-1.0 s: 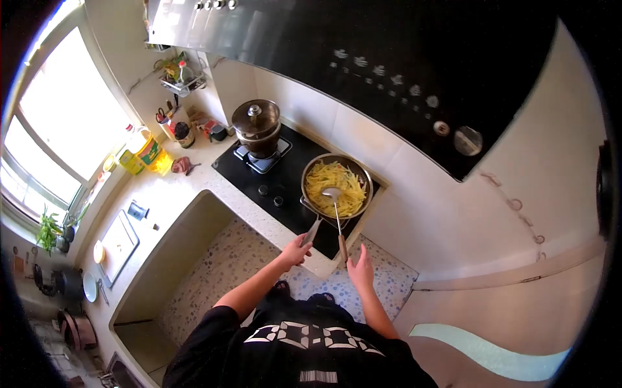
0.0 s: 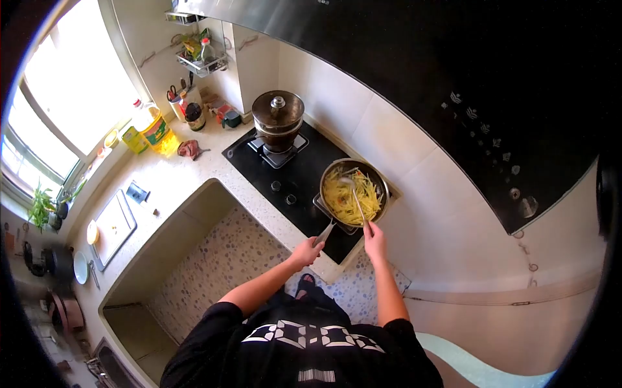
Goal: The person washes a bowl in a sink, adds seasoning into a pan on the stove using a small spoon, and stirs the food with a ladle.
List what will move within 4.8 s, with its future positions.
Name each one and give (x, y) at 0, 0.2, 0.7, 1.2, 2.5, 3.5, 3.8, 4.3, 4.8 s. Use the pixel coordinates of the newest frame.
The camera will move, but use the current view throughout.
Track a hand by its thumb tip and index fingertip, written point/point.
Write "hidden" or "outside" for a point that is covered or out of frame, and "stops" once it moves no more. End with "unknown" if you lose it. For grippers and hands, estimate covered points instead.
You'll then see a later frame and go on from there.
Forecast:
steel frying pan with shredded potatoes: (354, 193) (354, 193) (353, 193) (353, 195) (352, 190) (355, 187) (350, 207) (352, 194) (352, 193)
metal ladle with wooden handle: (359, 206) (376, 225) (367, 202) (373, 230) (384, 249) (392, 246) (388, 250) (390, 236) (376, 218)
left hand: (325, 243)/(319, 239) (324, 243)/(318, 238) (326, 244)/(320, 241) (330, 252)/(321, 253) (325, 253)/(319, 252) (322, 256)/(317, 251) (312, 272)/(307, 267) (320, 253)/(315, 250) (320, 250)/(316, 248)
right hand: (365, 227)/(369, 222) (391, 251)/(393, 243) (376, 226)/(379, 220) (384, 256)/(387, 248) (392, 277)/(395, 268) (400, 274)/(403, 264) (399, 277)/(401, 267) (401, 262)/(403, 253) (387, 239)/(389, 231)

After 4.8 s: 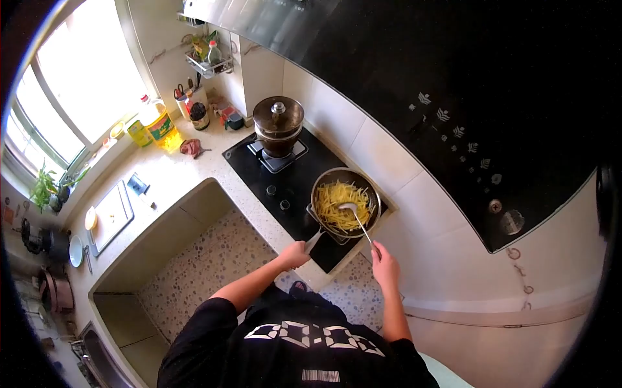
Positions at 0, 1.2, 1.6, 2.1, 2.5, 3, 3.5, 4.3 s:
metal ladle with wooden handle: (363, 228) (354, 216) (374, 213) (375, 239) (344, 229) (294, 220) (260, 146) hidden
dark soy sauce bottle: (198, 113) (198, 113) (198, 113) (198, 113) (198, 113) (198, 113) (198, 113) (186, 127)
left hand: (306, 256)/(303, 254) (308, 256)/(304, 254) (309, 256)/(305, 255) (309, 254)/(303, 251) (272, 245)/(275, 236) (185, 217)/(187, 210) (169, 193)/(173, 191) (151, 152)/(153, 149)
right hand: (374, 251)/(377, 243) (359, 239)/(361, 231) (378, 241)/(381, 232) (384, 265)/(387, 256) (348, 258)/(356, 257) (305, 213)/(314, 205) (189, 118)/(195, 105) (169, 107)/(173, 103)

